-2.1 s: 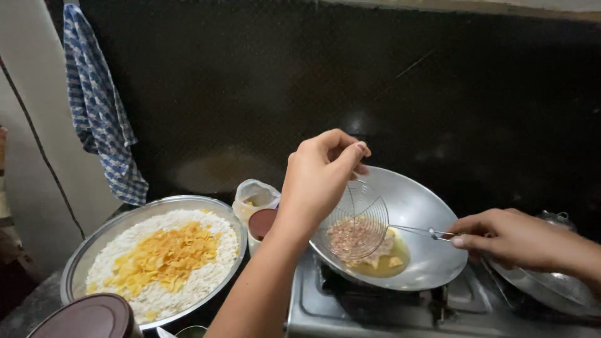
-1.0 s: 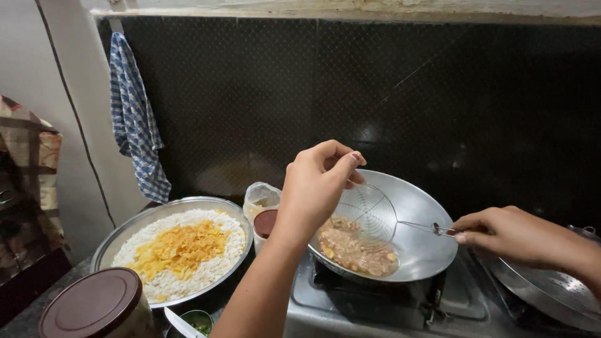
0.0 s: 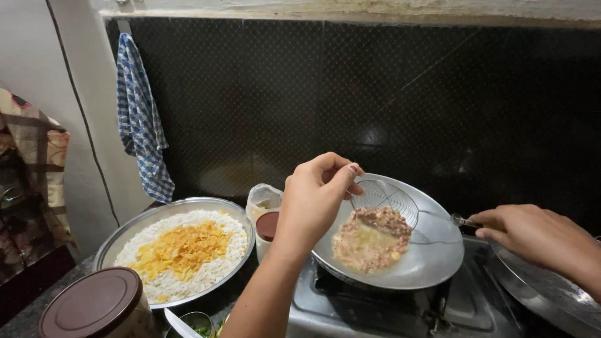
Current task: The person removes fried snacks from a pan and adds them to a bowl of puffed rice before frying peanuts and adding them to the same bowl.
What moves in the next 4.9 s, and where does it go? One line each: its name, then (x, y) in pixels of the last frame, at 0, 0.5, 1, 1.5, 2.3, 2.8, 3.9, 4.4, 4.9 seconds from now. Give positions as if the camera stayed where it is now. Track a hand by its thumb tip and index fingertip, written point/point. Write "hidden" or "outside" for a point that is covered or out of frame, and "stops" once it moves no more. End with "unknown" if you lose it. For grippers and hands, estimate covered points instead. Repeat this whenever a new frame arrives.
wire skimmer with yellow handle: (424, 212) (434, 204) (404, 232) (411, 236) (434, 200) (397, 236) (418, 219) (419, 205) (410, 243)
batch of peanuts: (374, 238) (367, 245) (357, 249) (366, 245) (364, 248) (356, 251) (370, 240) (365, 245) (363, 248)
left hand: (354, 166)/(357, 173) (355, 167)/(358, 174) (359, 166)/(361, 173) (359, 168)/(361, 176) (358, 173)/(360, 180) (356, 173)/(357, 181) (344, 174)/(346, 180) (346, 178)/(348, 184) (353, 192)/(356, 197)
right hand: (481, 238)/(482, 227) (484, 230)/(487, 220) (457, 249)/(458, 244) (475, 257)/(470, 248) (479, 227)/(486, 220) (453, 251)/(455, 249) (475, 243)/(479, 234) (472, 234)/(473, 223) (449, 260)/(449, 240)

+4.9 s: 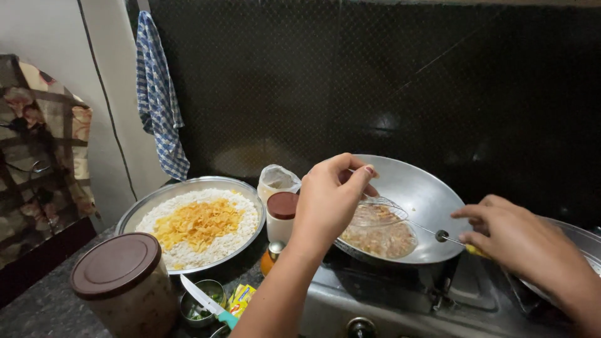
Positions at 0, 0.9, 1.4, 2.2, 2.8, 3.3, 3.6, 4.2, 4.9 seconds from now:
left hand: (368, 169)/(371, 176) (416, 293)/(411, 288) (389, 307)/(381, 309) (378, 310)/(369, 313) (375, 310)/(366, 312) (373, 309)/(365, 312) (372, 309)/(363, 311) (369, 308)/(361, 310) (375, 306)/(367, 308)
right hand: (462, 245)/(463, 226) outside/(386, 321) (369, 337)/(369, 332) outside/(353, 317) outside/(352, 319) outside/(357, 318) outside/(359, 323) outside/(359, 325) outside/(355, 318)

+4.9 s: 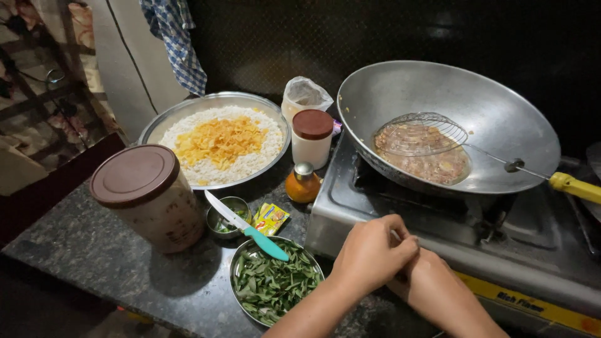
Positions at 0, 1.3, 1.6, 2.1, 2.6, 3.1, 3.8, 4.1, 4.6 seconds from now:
wire skimmer with yellow handle: (489, 156) (489, 156) (489, 156) (489, 156) (489, 156) (489, 156) (516, 93) (542, 119) (471, 145)
batch of peanuts: (422, 154) (422, 154) (422, 154) (422, 154) (422, 154) (422, 154) (422, 154) (417, 165) (393, 157)
left hand: (414, 242)/(402, 242) outside outside outside outside outside outside outside outside/(432, 2)
right hand: (386, 276)/(385, 251) (455, 5)/outside outside outside (485, 129)/(497, 113) (552, 162)/(567, 165) outside/(598, 131) outside (549, 174)/(548, 196)

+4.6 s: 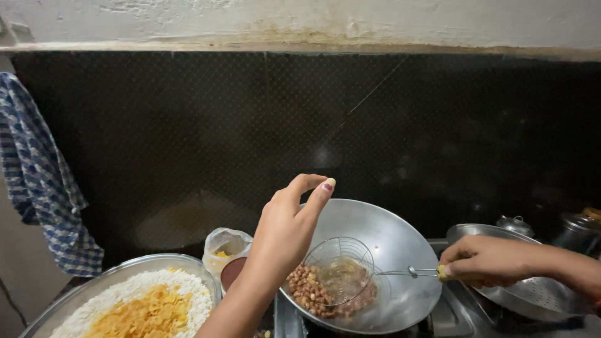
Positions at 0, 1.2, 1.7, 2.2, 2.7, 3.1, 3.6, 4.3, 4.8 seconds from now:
wire skimmer with yellow handle: (387, 273) (396, 252) (397, 249) (389, 284) outside stops
batch of peanuts: (329, 288) (339, 281) (333, 313) stops
left hand: (327, 183)/(324, 183) (324, 189)/(322, 186) (320, 199)/(320, 192) (354, 203)/(345, 194) (441, 223)/(401, 177) (477, 290)/(458, 205) (558, 305)/(538, 183) (557, 298)/(536, 183) (571, 281)/(488, 170)
right hand: (441, 271)/(447, 285) (458, 266)/(461, 258) (461, 266)/(465, 248) (447, 292)/(440, 267) (426, 255)/(448, 182) (461, 269)/(480, 177) (463, 305)/(549, 183) (496, 277)/(540, 174) (595, 244)/(564, 152)

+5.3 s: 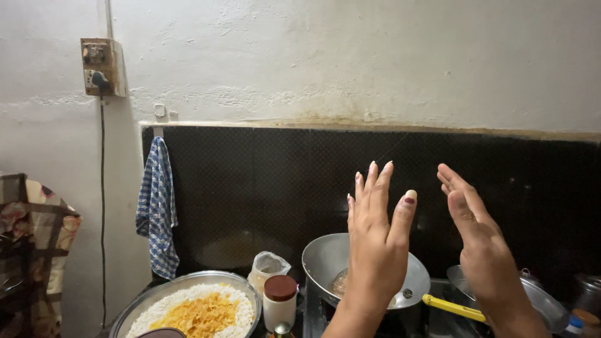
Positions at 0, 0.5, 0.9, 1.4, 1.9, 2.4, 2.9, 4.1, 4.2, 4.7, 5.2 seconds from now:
wire skimmer with yellow handle: (403, 292) (403, 292) (403, 292) (403, 292) (403, 292) (403, 292) (403, 292) (415, 261) (428, 263) (393, 293) (385, 284)
batch of peanuts: (341, 283) (341, 283) (341, 283) (341, 283) (341, 283) (341, 283) (341, 283) (341, 283) (341, 283) (365, 296) (366, 292)
left hand: (410, 196)/(386, 166) (399, 190)/(386, 160) (402, 188)/(387, 158) (402, 187)/(386, 158) (402, 191)/(387, 162) (404, 206)/(389, 177) (385, 229)/(373, 210) (370, 231)/(359, 214) (367, 229)/(357, 211) (344, 224)/(335, 210) (329, 224)/(322, 209)
right hand: (462, 188)/(443, 167) (462, 185)/(440, 169) (463, 183)/(442, 168) (464, 185)/(443, 171) (461, 189)/(439, 173) (454, 202)/(435, 189) (424, 279)/(435, 248) (455, 292)/(452, 287) (466, 288)/(464, 282) (431, 309)/(425, 315) (431, 303)/(423, 305)

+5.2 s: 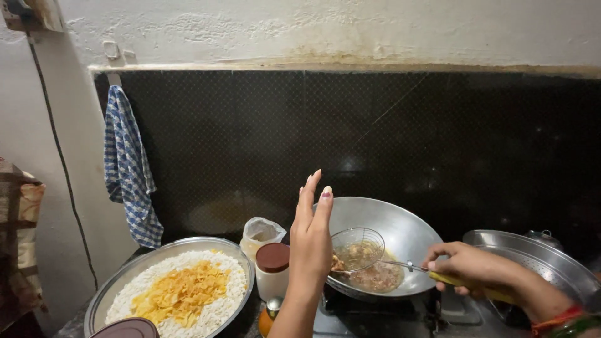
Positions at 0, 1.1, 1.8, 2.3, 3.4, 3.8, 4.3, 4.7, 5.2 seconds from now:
wire skimmer with yellow handle: (393, 263) (393, 251) (407, 253) (419, 230) (394, 254) (416, 231) (420, 218) (408, 215) (410, 224)
batch of peanuts: (368, 269) (364, 273) (368, 267) (370, 261) (353, 259) (372, 255) (378, 258) stops
left hand: (325, 192)/(317, 173) (328, 192)/(321, 172) (330, 194)/(322, 174) (331, 197)/(323, 178) (323, 189)/(317, 174) (338, 188)/(329, 173) (342, 189)/(332, 173) (355, 192)/(347, 174) (426, 218)/(421, 194)
right hand: (435, 268)/(427, 269) (437, 265)/(433, 258) (455, 269)/(449, 264) (460, 253)/(460, 246) (439, 262)/(442, 273) (452, 246)/(453, 245) (466, 235)/(467, 226) (454, 231)/(444, 220) (430, 240)/(435, 226)

